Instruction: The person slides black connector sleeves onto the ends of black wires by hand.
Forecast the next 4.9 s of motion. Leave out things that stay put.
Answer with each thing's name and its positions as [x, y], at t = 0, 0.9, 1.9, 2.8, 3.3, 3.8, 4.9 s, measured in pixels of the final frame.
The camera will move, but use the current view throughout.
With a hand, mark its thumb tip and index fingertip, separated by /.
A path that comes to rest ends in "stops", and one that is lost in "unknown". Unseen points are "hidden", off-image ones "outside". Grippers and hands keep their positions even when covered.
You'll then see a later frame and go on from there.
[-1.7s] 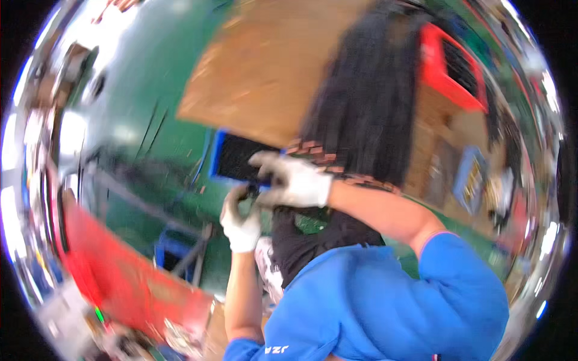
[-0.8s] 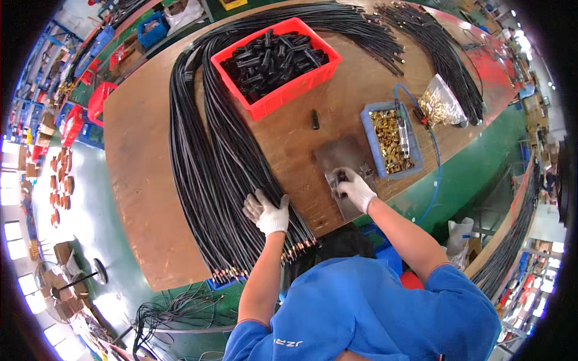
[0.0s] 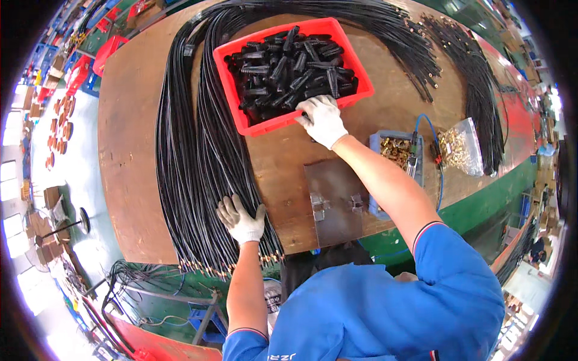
bunch of black wires: [237, 167] [237, 167] [238, 164] [236, 166] [239, 162] [250, 183] [251, 176]
handful of black connector sleeves: [313, 141] [319, 162] [322, 179] hidden hidden [309, 243] [297, 236]
left hand: [262, 207]/[234, 195] [266, 199]/[235, 192] [265, 202]/[241, 204] [261, 205]/[250, 205] [262, 202]/[254, 202] [274, 217]/[278, 214] [277, 211]/[281, 205]
right hand: [299, 117]/[302, 108] [316, 174]/[319, 157] [317, 193]/[318, 177] [295, 85]/[308, 82] [284, 88]/[297, 84] [304, 256]/[302, 239] [294, 251]/[294, 238]

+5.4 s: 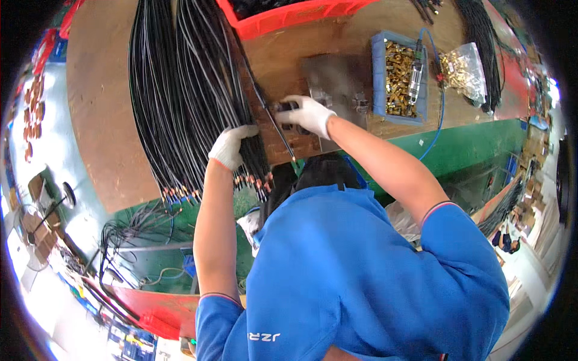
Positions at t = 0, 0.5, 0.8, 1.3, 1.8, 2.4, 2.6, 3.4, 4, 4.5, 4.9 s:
bunch of black wires: [230, 95] [241, 87] [241, 87] [242, 87] [232, 90] [237, 94] [243, 92] [243, 90] [238, 97] [246, 89] [248, 88]
handful of black connector sleeves: [287, 110] [309, 173] [308, 173] [308, 169] [280, 114] [293, 136] [309, 165] [296, 149] [292, 128] [317, 164] [321, 176]
left hand: [255, 127]/[260, 126] [268, 116]/[272, 115] [268, 114]/[271, 114] [271, 113]/[273, 111] [259, 119]/[263, 116] [264, 124]/[270, 126] [269, 120]/[274, 122] [272, 120]/[273, 118] [259, 126]/[266, 125] [273, 116]/[276, 116] [275, 112]/[276, 112]
right hand: [279, 118]/[280, 111] [306, 188]/[300, 165] [305, 188]/[300, 166] [303, 183]/[302, 172] [274, 124]/[277, 113] [289, 147]/[285, 138] [306, 178]/[301, 156] [289, 156]/[289, 152] [283, 125]/[273, 105] [316, 177]/[309, 155] [320, 191]/[315, 171]

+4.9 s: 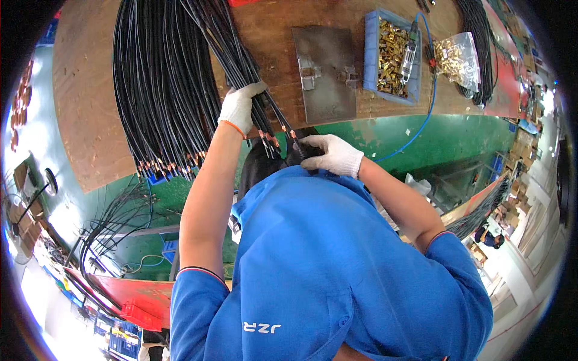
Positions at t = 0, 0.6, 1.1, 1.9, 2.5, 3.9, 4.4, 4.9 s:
bunch of black wires: [235, 56] [222, 49] [215, 50] [214, 49] [220, 41] [230, 56] [230, 56] [224, 61]
handful of black connector sleeves: [307, 150] [255, 65] hidden hidden hidden hidden hidden hidden
handful of black connector sleeves: hidden hidden hidden outside [284, 21] [320, 133] [320, 133] [259, 58]
left hand: [261, 82]/[262, 82] [240, 93]/[245, 91] [239, 99]/[241, 100] [239, 101]/[241, 102] [241, 79]/[253, 87] [261, 86]/[265, 89] [265, 86]/[264, 86] [235, 94]/[243, 95]
right hand: [305, 165]/[300, 146] [251, 73]/[257, 64] outside outside [283, 23]/[275, 15] [319, 150]/[314, 129] [316, 151]/[311, 134] [252, 73]/[256, 60]

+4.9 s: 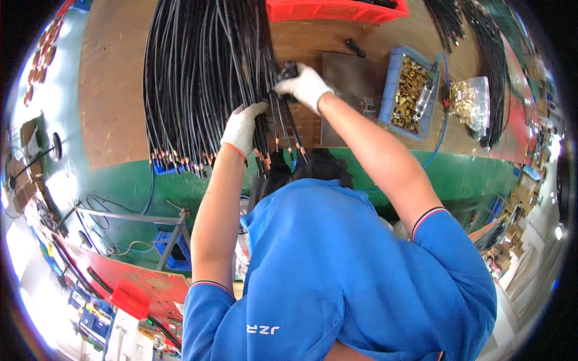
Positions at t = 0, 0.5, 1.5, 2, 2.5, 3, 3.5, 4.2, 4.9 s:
bunch of black wires: [255, 70] [258, 69] [260, 69] [260, 69] [261, 70] [263, 73] [267, 74] [265, 76] [264, 78]
handful of black connector sleeves: [287, 74] [318, 140] [324, 158] [302, 122] [305, 90] [339, 136] [338, 141] [337, 139] [323, 133]
left hand: [260, 104]/[266, 106] [280, 101]/[286, 104] [285, 101]/[289, 105] [287, 106]/[292, 96] [288, 111]/[288, 101] [297, 109]/[294, 105] [300, 106]/[295, 104] [297, 110]/[293, 104] [296, 113]/[289, 108]
right hand: [279, 87]/[284, 75] [316, 140]/[303, 129] [326, 170]/[314, 165] [301, 124]/[294, 111] [288, 102]/[297, 90] [328, 149]/[325, 138] [328, 155]/[324, 148] [331, 146]/[324, 144] [314, 145]/[314, 135]

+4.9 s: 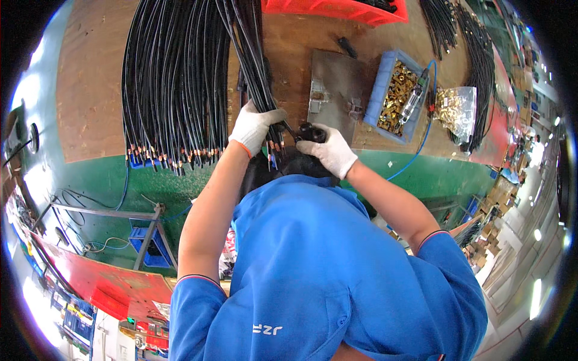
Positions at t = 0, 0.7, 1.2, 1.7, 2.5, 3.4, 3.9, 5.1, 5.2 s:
bunch of black wires: [255, 72] [253, 68] [254, 69] [254, 71] [247, 67] [248, 64] [253, 66] [247, 65] [246, 64]
handful of black connector sleeves: [312, 134] [300, 137] [310, 134] [299, 139] [273, 78] [296, 122] [307, 154] [283, 74] [283, 64]
left hand: [285, 111]/[278, 106] [282, 115]/[276, 106] [281, 115]/[277, 106] [281, 116]/[274, 106] [255, 100]/[260, 103] [259, 100]/[262, 101] [270, 97]/[271, 99] [257, 94]/[262, 104] [252, 96]/[257, 100]
right hand: [301, 145]/[301, 135] [291, 145]/[297, 130] [296, 148]/[299, 132] [293, 146]/[299, 127] [263, 87]/[276, 77] [287, 130]/[287, 106] [301, 167]/[298, 148] [270, 78]/[278, 71] [270, 66]/[281, 60]

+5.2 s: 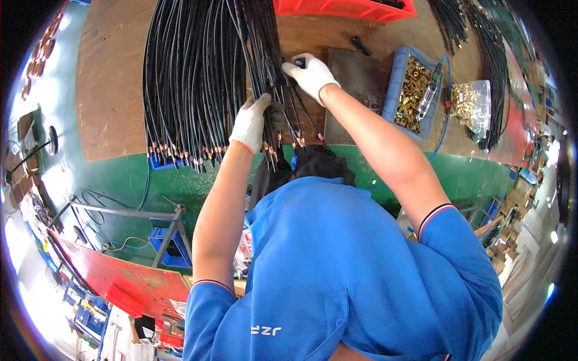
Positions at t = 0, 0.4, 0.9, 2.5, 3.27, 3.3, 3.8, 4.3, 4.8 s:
bunch of black wires: [262, 65] [264, 65] [269, 63] [261, 69] [270, 60] [271, 59] [274, 59] [273, 60] [260, 58]
handful of black connector sleeves: [298, 64] [317, 102] [327, 142] hidden hidden hidden hidden hidden hidden
single black connector sleeve: [360, 45] [360, 45] [360, 45] [358, 39] [333, 127] [333, 130] [335, 150] [316, 116] [286, 64]
left hand: [269, 95]/[275, 99] [275, 97]/[276, 97] [287, 99]/[290, 98] [265, 104]/[264, 110] [292, 94]/[293, 92] [293, 93]/[294, 91] [299, 91]/[299, 90] [308, 97]/[306, 95] [262, 107]/[257, 108]
right hand: [286, 66]/[296, 60] [313, 103]/[311, 98] [324, 155]/[319, 134] [356, 42]/[360, 32] [324, 136]/[324, 122] [324, 140]/[325, 125] [328, 160]/[324, 139] [311, 127]/[308, 121] [283, 74]/[307, 54]

